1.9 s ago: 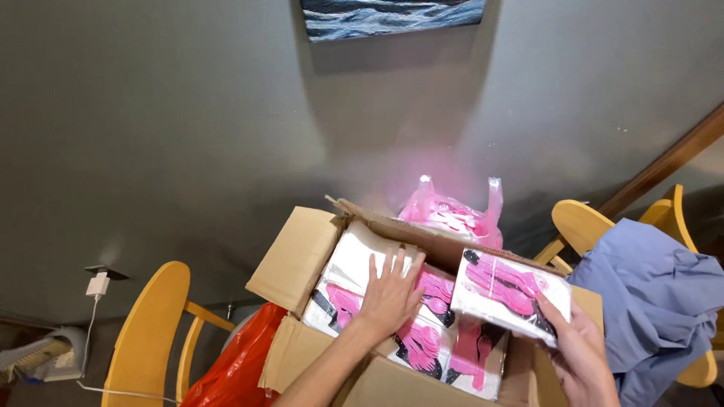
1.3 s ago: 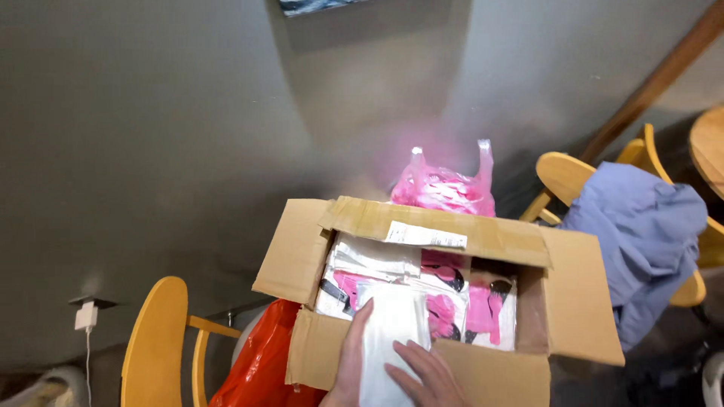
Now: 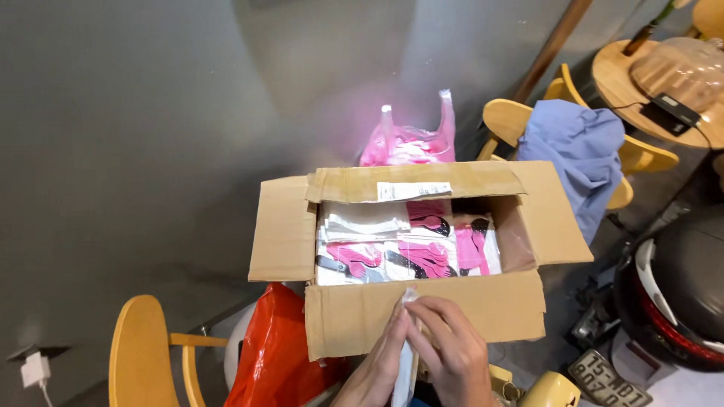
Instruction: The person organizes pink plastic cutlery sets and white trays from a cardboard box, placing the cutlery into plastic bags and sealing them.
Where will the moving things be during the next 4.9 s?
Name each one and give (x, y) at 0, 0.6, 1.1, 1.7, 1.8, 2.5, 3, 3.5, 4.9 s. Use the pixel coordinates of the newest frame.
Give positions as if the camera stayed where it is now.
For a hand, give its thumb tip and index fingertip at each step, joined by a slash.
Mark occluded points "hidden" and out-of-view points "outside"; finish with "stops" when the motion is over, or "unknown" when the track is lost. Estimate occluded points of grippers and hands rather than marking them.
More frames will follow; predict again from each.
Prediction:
clear plastic sleeve: (405, 356) (450, 318) (442, 303) (412, 299) (410, 302) (395, 298) (390, 312) (395, 321) (375, 286)
white paper tray: (405, 356) (450, 318) (442, 303) (413, 302) (410, 305) (395, 298) (390, 312) (395, 321) (380, 285)
left hand: (412, 378)/(417, 325) (445, 272)/(423, 260) (424, 256)/(420, 240) (420, 250)/(398, 231) (416, 252)/(396, 241) (394, 262)/(405, 252) (389, 279)/(397, 266) (398, 290)/(415, 277) (384, 294)/(377, 241)
right hand: (408, 324)/(410, 308) (448, 281)/(446, 271) (437, 271)/(441, 255) (417, 262)/(418, 250) (417, 257)/(418, 247) (424, 232)/(422, 222) (434, 247)/(432, 243) (425, 260)/(423, 264) (408, 239)/(396, 236)

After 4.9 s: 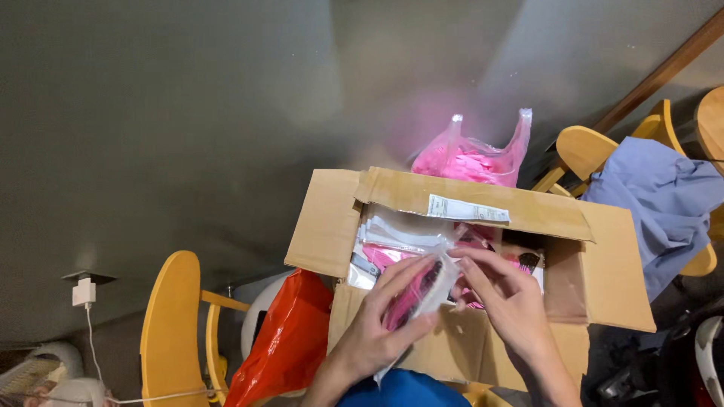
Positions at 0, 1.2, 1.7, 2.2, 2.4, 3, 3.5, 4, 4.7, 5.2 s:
clear plastic sleeve: (421, 303) (449, 303) (449, 305) (446, 302) (452, 294) (454, 280) (450, 280) (431, 273) (400, 266) (343, 262)
white paper tray: (427, 303) (449, 305) (449, 307) (445, 304) (452, 296) (456, 282) (458, 282) (467, 288) (488, 290) (509, 284)
bunch of pink plastic sporks: (407, 300) (443, 302) (444, 304) (446, 301) (452, 293) (455, 279) (455, 279) (463, 287) (483, 289) (502, 282)
black plastic cake knife: (428, 283) (432, 299) (433, 302) (432, 300) (446, 297) (456, 279) (457, 279) (467, 286) (487, 289) (508, 282)
left hand: (433, 317)/(433, 257) (448, 346)/(480, 275) (439, 346)/(481, 279) (437, 342)/(484, 279) (458, 328)/(466, 251) (403, 264)/(404, 259) (404, 264)/(402, 259) (382, 258)/(385, 253) (360, 250)/(374, 257) (305, 259)/(287, 230)
right hand: (466, 262)/(451, 255) (487, 309)/(491, 292) (491, 307)/(488, 299) (482, 309)/(480, 303) (492, 301)/(489, 300) (515, 296)/(511, 293) (507, 293)/(506, 278) (503, 284)/(497, 283) (523, 283)/(513, 272) (547, 278)/(537, 270)

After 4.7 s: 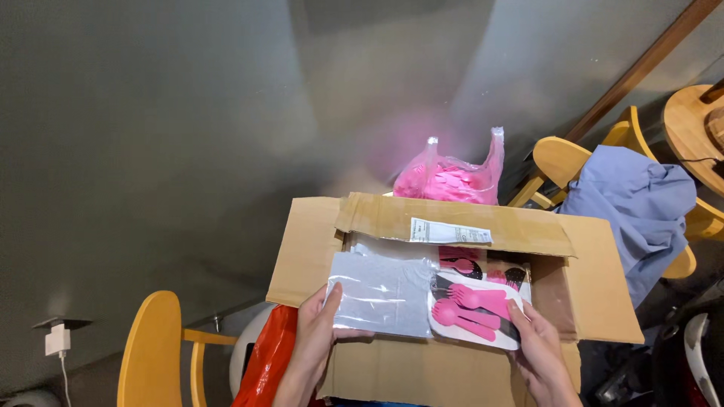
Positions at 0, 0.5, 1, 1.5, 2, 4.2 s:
clear plastic sleeve: (382, 296) (325, 296) (351, 258) (426, 237) (427, 251) (349, 249)
white paper tray: (475, 311) (495, 304) (450, 284) (433, 289) (422, 299) (355, 298)
bunch of pink plastic sporks: (469, 310) (488, 302) (443, 282) (422, 289) (422, 307) hidden
black plastic cake knife: (474, 310) (493, 302) (449, 283) (424, 284) (417, 280) (361, 299)
left hand: (340, 283)/(356, 288) (284, 297)/(264, 267) (347, 290)/(333, 251) (365, 280)/(393, 264) (373, 285)/(397, 284) (372, 328)/(314, 286)
right hand: (508, 302)/(499, 291) (532, 296)/(521, 287) (493, 271)/(482, 255) (476, 273)/(484, 241) (441, 298)/(445, 281) (449, 169)/(445, 165)

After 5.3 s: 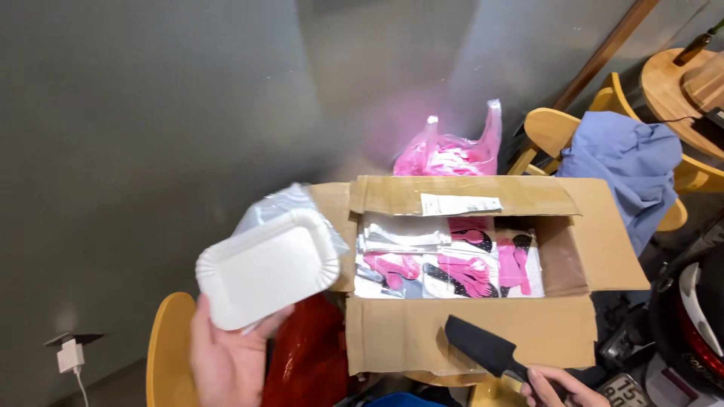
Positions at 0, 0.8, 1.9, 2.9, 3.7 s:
clear plastic sleeve: (285, 217) (72, 374) (153, 323) (417, 259) (533, 170)
white paper tray: (268, 269) outside (191, 366) (465, 326) (562, 215)
left hand: (203, 296)/(227, 262) outside outside/(162, 376) (414, 282)/(412, 258) (489, 203)/(511, 198)
right hand: (531, 372)/(520, 369) (293, 320)/(287, 329) (274, 355)/(255, 346) (524, 341)/(518, 329) (468, 339)/(443, 304)

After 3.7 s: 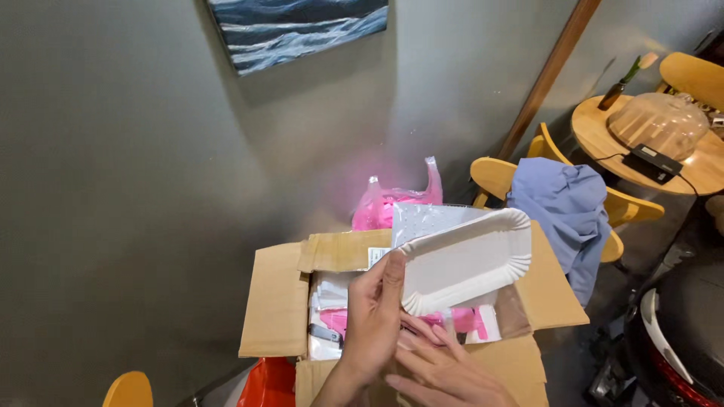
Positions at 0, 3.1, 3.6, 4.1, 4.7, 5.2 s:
clear plastic sleeve: (436, 223) outside hidden hidden outside outside
white paper tray: (464, 260) outside (435, 389) (430, 392) hidden hidden
left hand: (399, 255)/(427, 247) outside unknown
right hand: (423, 387)/(394, 353) outside (461, 385)/(465, 376) (448, 384)/(459, 395) outside outside

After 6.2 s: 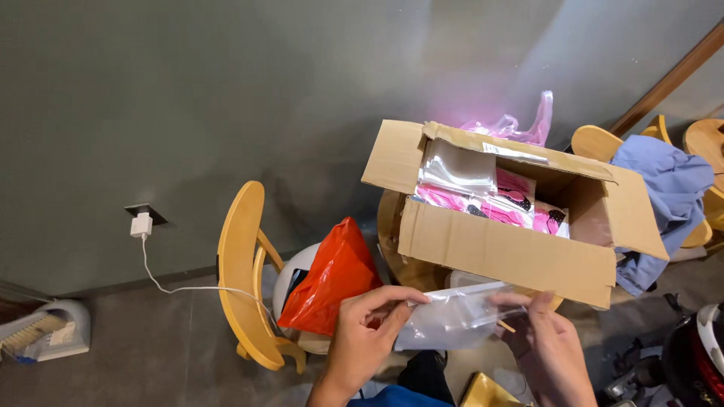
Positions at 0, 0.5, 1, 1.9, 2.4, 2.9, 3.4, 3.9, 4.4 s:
clear plastic sleeve: (452, 318) (453, 329) (458, 328) (448, 324) (445, 324) (438, 328) (434, 336) stops
left hand: (409, 306)/(424, 295) (416, 321)/(431, 315) (409, 300)/(407, 289) (408, 293)/(409, 281) (404, 288)/(399, 275) (401, 289)/(389, 277) (422, 305)/(426, 298) (413, 297)/(431, 308) (396, 284)/(430, 296)
right hand: (540, 290)/(491, 303) (557, 278)/(494, 303) (508, 300)/(499, 299) (495, 307)/(497, 298) (492, 309)/(493, 299) (487, 312)/(500, 301) (451, 331)/(453, 318) (467, 313)/(461, 304) (475, 306)/(465, 300)

